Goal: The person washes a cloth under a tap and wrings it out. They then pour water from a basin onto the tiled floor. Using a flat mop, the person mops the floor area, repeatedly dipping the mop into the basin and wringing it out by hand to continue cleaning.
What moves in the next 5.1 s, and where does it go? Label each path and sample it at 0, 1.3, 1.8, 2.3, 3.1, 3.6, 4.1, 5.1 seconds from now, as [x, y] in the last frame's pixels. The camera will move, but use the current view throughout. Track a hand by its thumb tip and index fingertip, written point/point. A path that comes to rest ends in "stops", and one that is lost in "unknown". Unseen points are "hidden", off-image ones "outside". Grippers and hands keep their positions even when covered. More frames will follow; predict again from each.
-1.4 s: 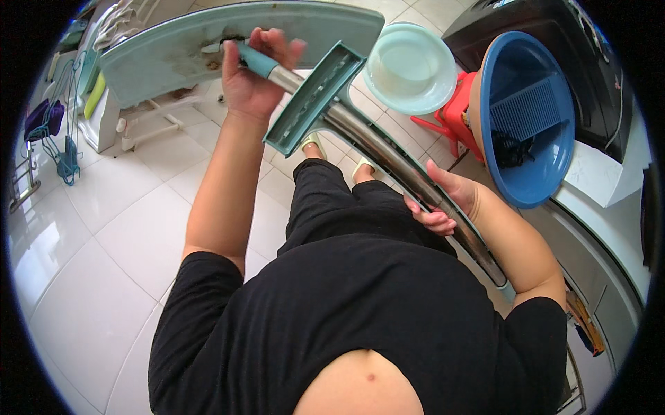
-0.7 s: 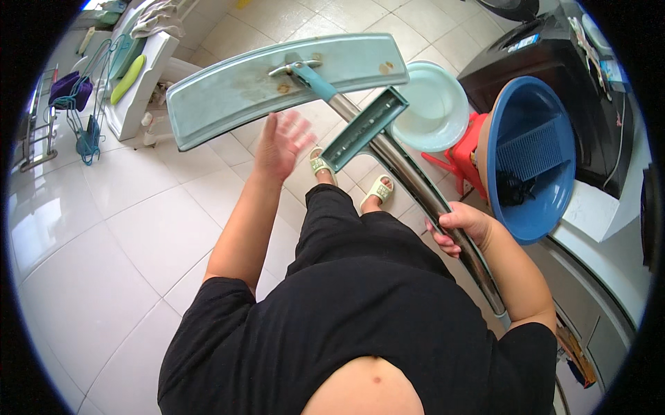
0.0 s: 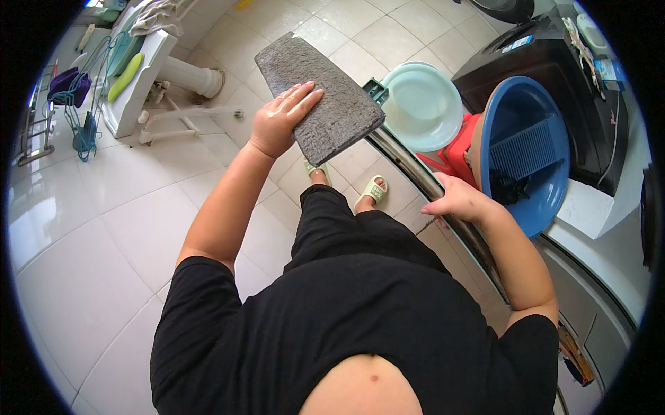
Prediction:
teal flat mop with steel handle: [400, 156] [337, 147] [341, 145] [334, 157] [344, 148] [353, 138] [362, 142] [359, 151]
left hand: [304, 113]/[320, 92] [229, 72]/[224, 81] [239, 77]/[241, 75] [209, 63]/[217, 49] [219, 59]/[234, 53] [244, 65]/[251, 70] [249, 71]/[251, 76] [259, 81]/[254, 87]
right hand: [427, 210]/[425, 192] [491, 269]/[493, 262] [502, 248]/[508, 249] [483, 299]/[482, 291] [480, 267]/[481, 255] [503, 264]/[506, 256] [513, 248]/[518, 241] [501, 257]/[506, 253]

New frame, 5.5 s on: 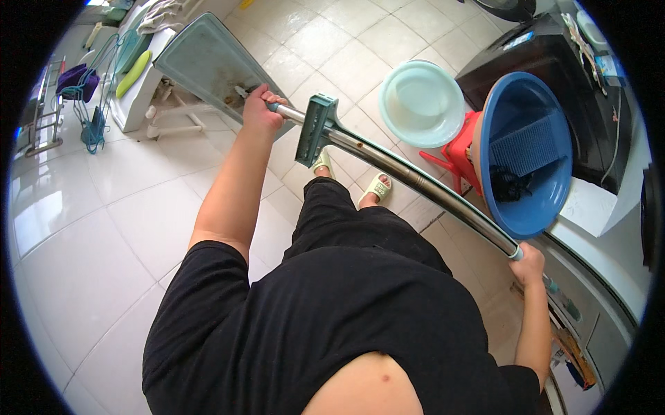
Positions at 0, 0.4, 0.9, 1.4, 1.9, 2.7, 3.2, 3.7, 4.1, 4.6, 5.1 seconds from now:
teal flat mop with steel handle: [374, 157] [382, 164] [377, 174] [355, 190] [339, 164] [299, 138] [283, 128] [299, 119] [267, 99] [282, 107] [281, 125]
gray mop pad: hidden hidden [256, 79] [266, 127] [246, 123] hidden hidden hidden hidden hidden hidden
left hand: [263, 85]/[264, 91] [232, 89]/[223, 104] [247, 81]/[241, 69] [272, 137]/[277, 132] [256, 136]/[256, 130] [316, 157]/[319, 157] [303, 131]/[317, 138] [350, 117]/[357, 120] [301, 101]/[311, 107] [316, 107]/[326, 116] [315, 123]/[323, 128]
right hand: [515, 257]/[519, 255] [510, 275]/[515, 273] [505, 280]/[509, 274] [485, 285]/[491, 280] [469, 240]/[477, 233] [336, 156]/[338, 148] [319, 156]/[325, 145] [473, 184]/[482, 154] [385, 176]/[394, 150] [454, 187]/[458, 179] [469, 286]/[468, 265]

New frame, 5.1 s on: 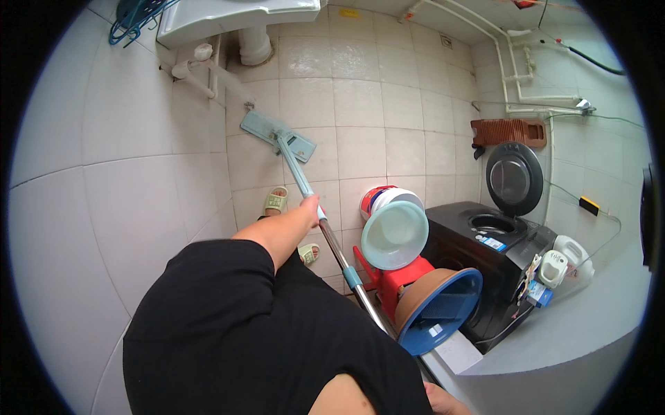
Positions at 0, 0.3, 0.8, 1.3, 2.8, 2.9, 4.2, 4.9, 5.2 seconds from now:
teal flat mop with steel handle: [309, 197] [316, 223] [365, 211] [393, 229] [388, 268] [387, 269] [442, 370] [426, 335] [420, 316]
gray mop pad: hidden hidden hidden hidden [388, 185] [386, 186] [489, 353] [473, 293] [481, 271]
left hand: [318, 193]/[319, 201] [326, 225]/[325, 230] [384, 248]/[381, 251] [386, 282]/[379, 275] [469, 203]/[464, 189] [480, 199]/[472, 186] [525, 366]/[521, 358] [523, 287]/[520, 272] [542, 267]/[529, 260]
right hand: [408, 399]/[402, 385] outside/[403, 414] [402, 336]/[407, 320] [386, 249]/[386, 247] [387, 232]/[392, 222] [386, 234]/[391, 224] [469, 353]/[466, 350] [441, 313]/[440, 307] [437, 289]/[432, 288]

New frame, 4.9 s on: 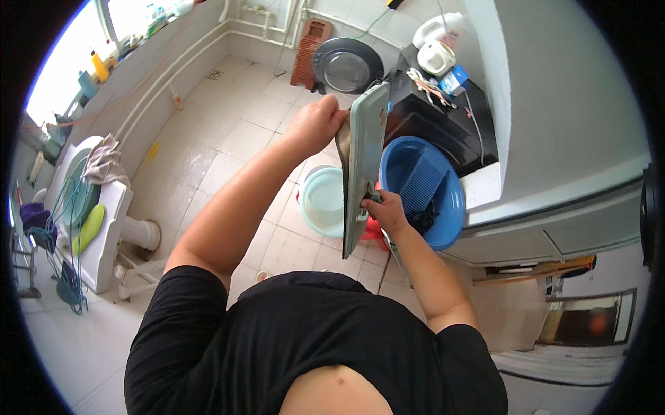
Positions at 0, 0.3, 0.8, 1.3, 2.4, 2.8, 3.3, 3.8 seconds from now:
teal flat mop with steel handle: [382, 223] [364, 221] [343, 220] [340, 222] [494, 278] [514, 302] [540, 271] [532, 244]
gray mop pad: [344, 166] [325, 152] [281, 153] [278, 148] [179, 223] [221, 205] [238, 213] [307, 208]
left hand: [345, 114]/[332, 114] [323, 92]/[321, 104] [277, 86]/[276, 90] [274, 84]/[278, 89] [175, 208]/[176, 215] [189, 199]/[188, 207] [221, 183]/[217, 194] [281, 175]/[276, 178]
right hand: [361, 202]/[362, 199] [341, 196]/[344, 199] [314, 183]/[320, 193] [316, 171]/[329, 176] [569, 245]/[565, 248] [586, 290]/[579, 291] [594, 253]/[587, 252] [571, 216]/[571, 221]

